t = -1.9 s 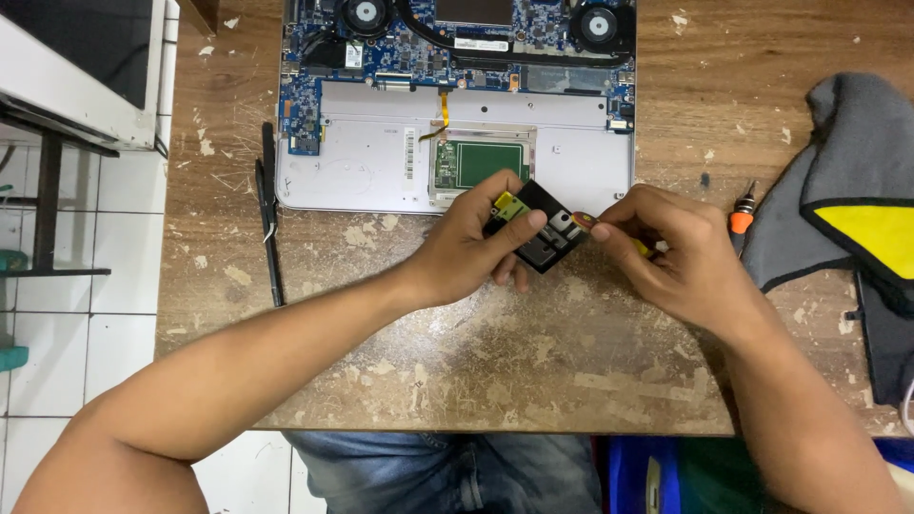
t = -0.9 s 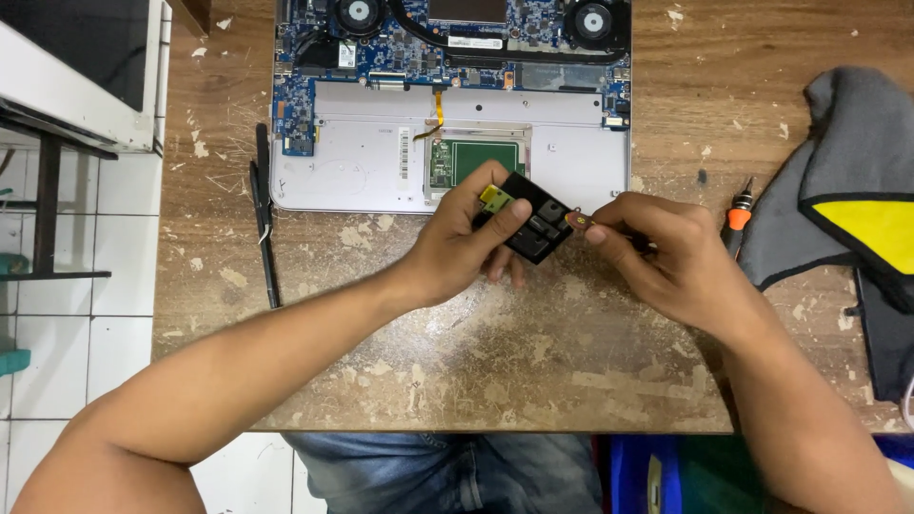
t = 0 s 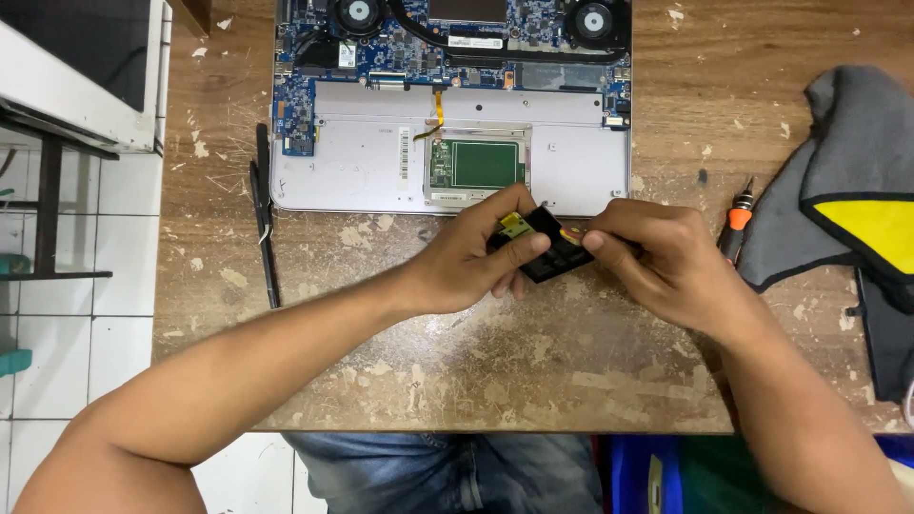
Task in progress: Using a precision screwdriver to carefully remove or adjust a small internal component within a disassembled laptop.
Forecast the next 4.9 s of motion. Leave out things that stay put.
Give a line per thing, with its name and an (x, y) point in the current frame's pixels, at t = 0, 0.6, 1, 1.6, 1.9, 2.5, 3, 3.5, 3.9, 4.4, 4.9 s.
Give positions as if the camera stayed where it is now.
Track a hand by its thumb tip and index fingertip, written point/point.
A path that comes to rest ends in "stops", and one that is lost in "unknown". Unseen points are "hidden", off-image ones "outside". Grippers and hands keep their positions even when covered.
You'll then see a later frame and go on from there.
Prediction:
black and silver metal bracket with green label: (541, 244) (543, 250) (534, 228) (534, 228) (543, 250) (540, 239) (538, 237) (547, 264) (536, 240) (530, 225) (541, 251)
left hand: (545, 243)/(533, 241) (549, 249)/(539, 249) (536, 220)/(526, 217) (536, 220)/(526, 220) (549, 249)/(540, 247) (544, 236)/(532, 232) (542, 232)/(532, 228) (550, 260)/(554, 256) (541, 232)/(542, 233) (530, 216)/(524, 222) (549, 248)/(545, 247)
right hand: (588, 237)/(599, 258) (587, 241)/(604, 266) (593, 237)/(605, 262) (592, 238)/(605, 262) (586, 243)/(604, 268) (587, 242)/(608, 265) (588, 245)/(610, 271) (589, 245)/(580, 266) (594, 242)/(583, 262) (592, 242)/(606, 261) (587, 249)/(603, 271)

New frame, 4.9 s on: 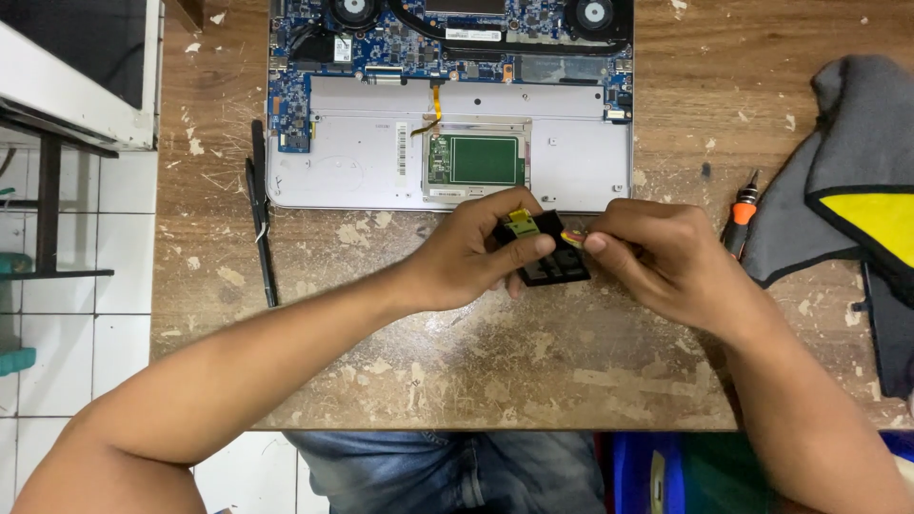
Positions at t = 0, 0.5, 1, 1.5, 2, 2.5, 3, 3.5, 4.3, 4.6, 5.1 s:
black and silver metal bracket with green label: (541, 248) (543, 261) (534, 237) (541, 250) (540, 250) (534, 238) (543, 277) (533, 237) (519, 242) (533, 239) (541, 237)
left hand: (549, 245)/(545, 244) (554, 262)/(553, 257) (543, 228)/(540, 234) (550, 246)/(547, 250) (550, 246)/(550, 249) (544, 228)/(543, 235) (563, 277)/(581, 235) (537, 229)/(525, 243) (532, 219)/(498, 241) (532, 219)/(532, 233) (534, 222)/(532, 234)
right hand: (588, 246)/(604, 268) (588, 245)/(606, 266) (590, 244)/(599, 264) (589, 240)/(606, 266) (588, 241)/(611, 267) (588, 240)/(618, 266) (589, 234)/(593, 238) (602, 229)/(611, 241) (597, 242)/(606, 247) stops

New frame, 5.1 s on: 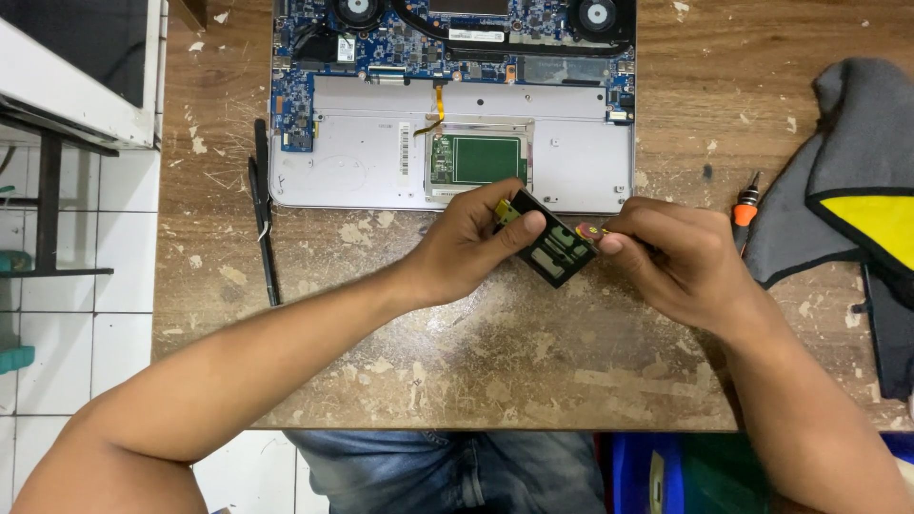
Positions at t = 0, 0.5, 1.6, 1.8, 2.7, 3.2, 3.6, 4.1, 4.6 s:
black and silver metal bracket with green label: (544, 237) (543, 232) (546, 278) (534, 240) (538, 253) (539, 277) (532, 260) (536, 241) (534, 240)
left hand: (538, 222)/(535, 234) (539, 220)/(537, 229) (559, 290)/(548, 273) (553, 242)/(540, 238) (559, 258)/(564, 235) (563, 290)/(567, 257) (558, 268)/(557, 253) (548, 243)/(567, 229) (548, 238)/(559, 233)
right hand: (603, 240)/(610, 248) (599, 241)/(608, 246) (586, 254)/(603, 259) (588, 254)/(610, 269) (605, 242)/(618, 247) (594, 229)/(599, 230) (588, 245)/(601, 259) (591, 244)/(593, 242) (586, 247)/(594, 250)

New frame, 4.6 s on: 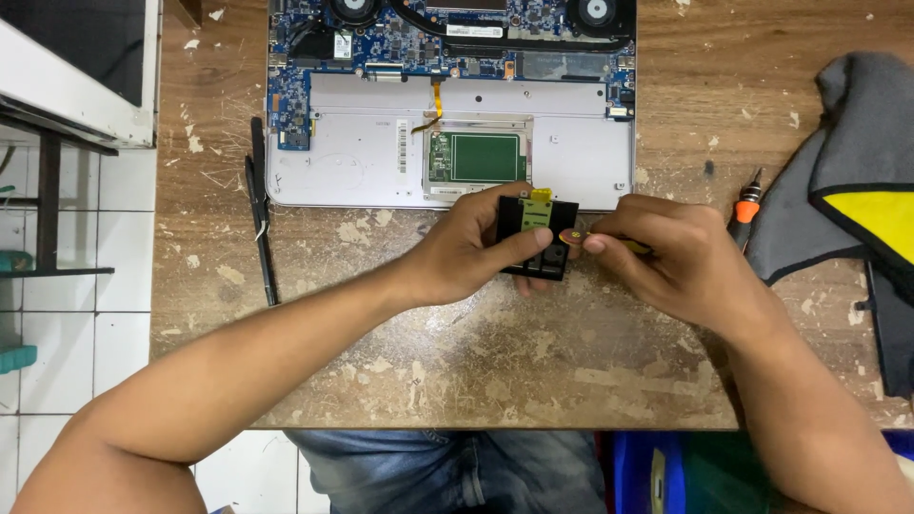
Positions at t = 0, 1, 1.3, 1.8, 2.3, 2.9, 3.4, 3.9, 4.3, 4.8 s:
black and silver metal bracket with green label: (534, 238) (530, 214) (532, 203) (528, 200) (526, 198) (523, 199) stops
yellow-handled toothbrush: (626, 244) (629, 223) (616, 213) (604, 210) (607, 204) (600, 211) stops
left hand: (548, 237)/(559, 231) (545, 239)/(546, 196) (542, 231)/(548, 189) (528, 212)/(538, 178) (528, 206)/(538, 176) (532, 207)/(535, 168) (527, 202)/(533, 173) (530, 208)/(536, 175) (529, 207)/(536, 174) (528, 203)/(529, 168)
right hand: (586, 245)/(595, 248) (613, 206)/(611, 209) (616, 213)/(597, 187) (596, 220)/(580, 186) (606, 206)/(602, 199) (601, 214)/(622, 215) stops

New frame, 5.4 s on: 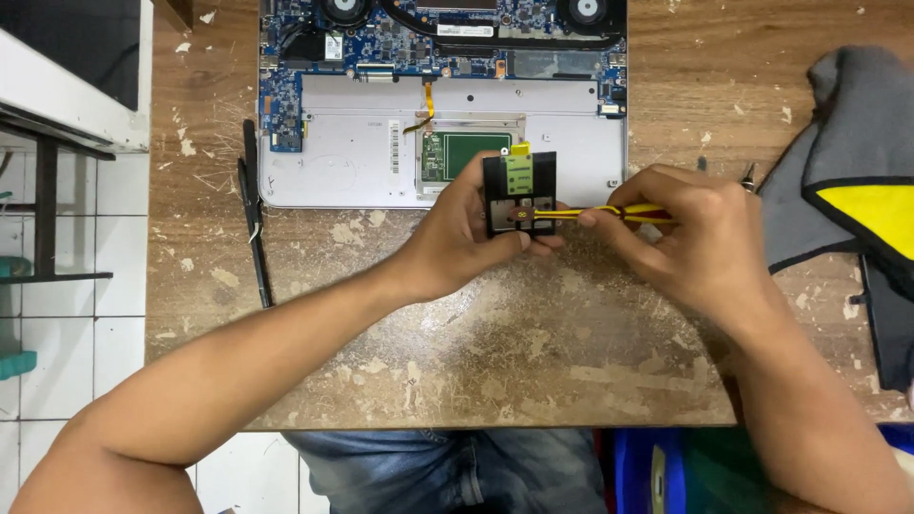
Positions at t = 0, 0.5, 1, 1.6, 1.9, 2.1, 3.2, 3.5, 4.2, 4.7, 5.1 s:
black and silver metal bracket with green label: (520, 194) (513, 188) (524, 199) (523, 198) (528, 206) (515, 190) (524, 192) (528, 194) (537, 201) stops
yellow-handled toothbrush: (588, 216) (590, 221) (595, 213) (595, 209) (593, 204) (585, 224) (595, 197) (586, 215) (602, 207) (596, 206) (585, 224)
left hand: (532, 235)/(528, 179) (525, 223)/(520, 165) (536, 241)/(537, 179) (534, 240)/(535, 178) (537, 249)/(543, 185) (521, 225)/(524, 169) (515, 234)/(540, 174) (520, 227)/(543, 171) (540, 249)/(538, 121) (536, 246)/(539, 137) (537, 242)/(535, 131)
right hand: (592, 210)/(612, 214) (588, 219)/(605, 221) (592, 213)/(618, 209) (589, 212)/(623, 204) (593, 206)/(621, 201) (587, 225)/(607, 221) (599, 197)/(619, 197) (580, 216)/(597, 212) (597, 206)/(619, 207) (590, 211)/(615, 217) (582, 231)/(601, 234)

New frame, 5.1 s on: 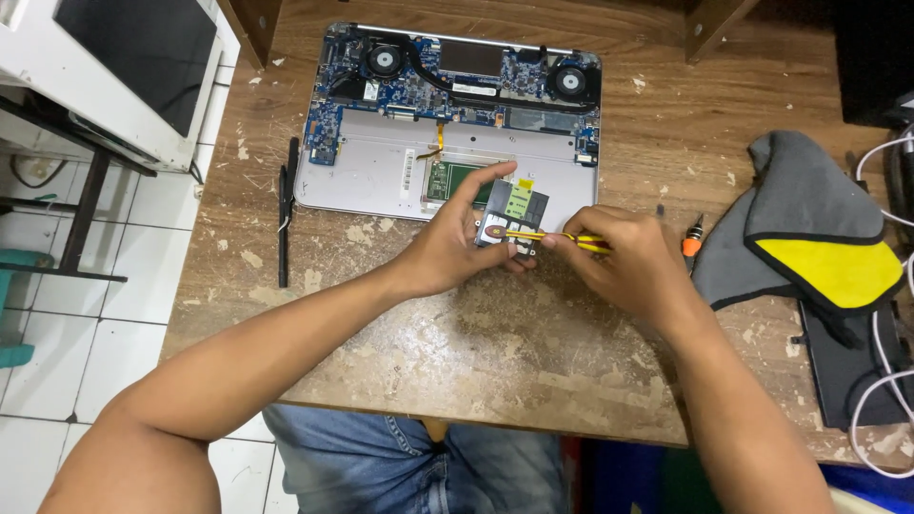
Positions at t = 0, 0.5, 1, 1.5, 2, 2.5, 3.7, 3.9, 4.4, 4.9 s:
yellow-handled toothbrush: (554, 238) (555, 241) (555, 243) (555, 240) (555, 239) (555, 245) (567, 227) (562, 240) (569, 224) (561, 231)
left hand: (513, 249)/(518, 160) (514, 253)/(521, 162) (515, 254)/(523, 165) (515, 254)/(520, 164) (515, 252)/(522, 159) (516, 256)/(525, 163) (521, 261)/(523, 171) (518, 256)/(517, 167) (519, 259)/(524, 171) (517, 265)/(530, 176)
right hand: (552, 244)/(567, 249) (552, 243)/(569, 251) (554, 245)/(571, 255) (558, 244)/(573, 253) (558, 245)/(577, 255) (557, 249)/(577, 258) (563, 227)/(582, 240) (562, 242)/(581, 251) (569, 224)/(587, 237) (562, 233)/(583, 243)

